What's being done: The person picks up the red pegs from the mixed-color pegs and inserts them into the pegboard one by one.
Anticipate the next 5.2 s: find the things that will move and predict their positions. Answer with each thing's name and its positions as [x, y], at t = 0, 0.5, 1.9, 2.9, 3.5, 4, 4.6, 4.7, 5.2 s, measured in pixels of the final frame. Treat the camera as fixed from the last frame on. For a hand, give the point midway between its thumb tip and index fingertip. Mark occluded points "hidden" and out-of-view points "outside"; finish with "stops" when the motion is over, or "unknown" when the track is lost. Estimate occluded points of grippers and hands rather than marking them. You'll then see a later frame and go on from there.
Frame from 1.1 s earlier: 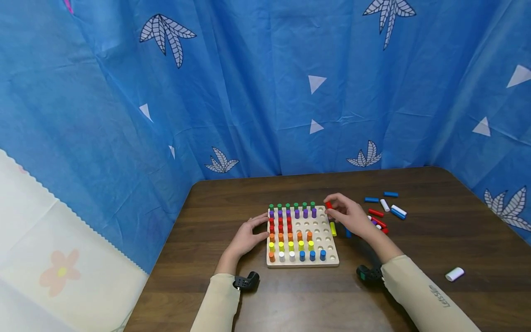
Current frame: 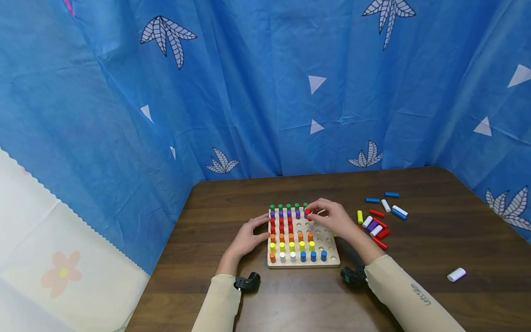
red peg: [308, 212] [302, 217] [299, 221] stops
right hand: [307, 215] [302, 217] [299, 221] [307, 217] [322, 218] [336, 220] [353, 217] [356, 217] [371, 213]

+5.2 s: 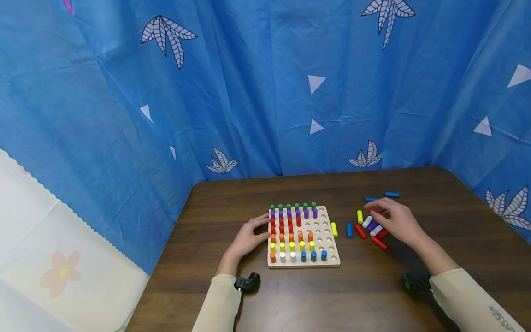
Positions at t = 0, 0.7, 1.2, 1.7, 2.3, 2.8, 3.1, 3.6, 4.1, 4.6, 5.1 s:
red peg: [377, 214] [377, 214] [377, 214] [375, 212] [374, 211] [371, 208] [365, 210] [352, 212] [342, 218] [329, 217] [311, 219]
right hand: [371, 213] [378, 212] [376, 212] [376, 212] [375, 211] [371, 209] [365, 212] [351, 213] [341, 216] [328, 216] [311, 219]

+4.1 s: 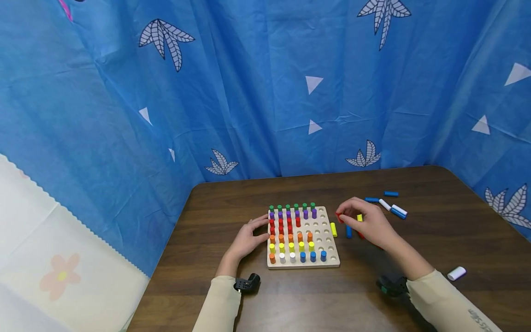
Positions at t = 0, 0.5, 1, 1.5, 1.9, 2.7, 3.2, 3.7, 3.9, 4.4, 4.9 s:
red peg: [340, 218] [328, 217] [310, 219] [303, 224] [300, 226] [299, 228] stops
right hand: [340, 216] [326, 216] [310, 220] [303, 223] [300, 226] [298, 228] [298, 230] [298, 229] [300, 227] [314, 220] [329, 217]

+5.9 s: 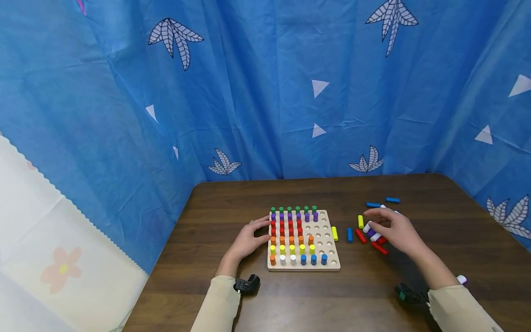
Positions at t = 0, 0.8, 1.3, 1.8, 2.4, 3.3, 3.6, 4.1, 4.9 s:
red peg: [380, 227] [380, 227] [380, 227] [379, 226] [379, 225] [382, 221] [381, 218] [374, 213] [364, 209]
right hand: [369, 221] [384, 225] [385, 228] [384, 229] [384, 229] [385, 223] [384, 221] [376, 213] [363, 210]

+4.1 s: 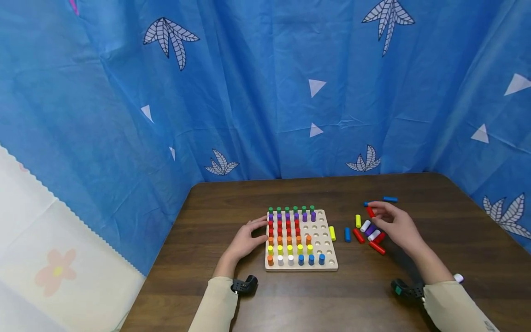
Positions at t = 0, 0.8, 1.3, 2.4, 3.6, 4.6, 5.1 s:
red peg: [371, 212] [362, 209] [350, 209] [321, 217] [308, 222] stops
right hand: [373, 213] [361, 209] [350, 209] [321, 217] [308, 222] stops

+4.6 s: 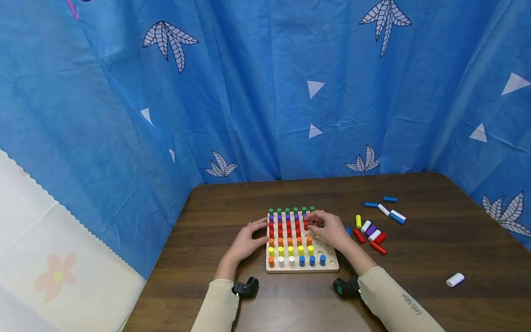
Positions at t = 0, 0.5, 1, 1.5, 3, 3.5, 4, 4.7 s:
right hand: [306, 226] [308, 223] [318, 220] [333, 218] [361, 228] [361, 234] stops

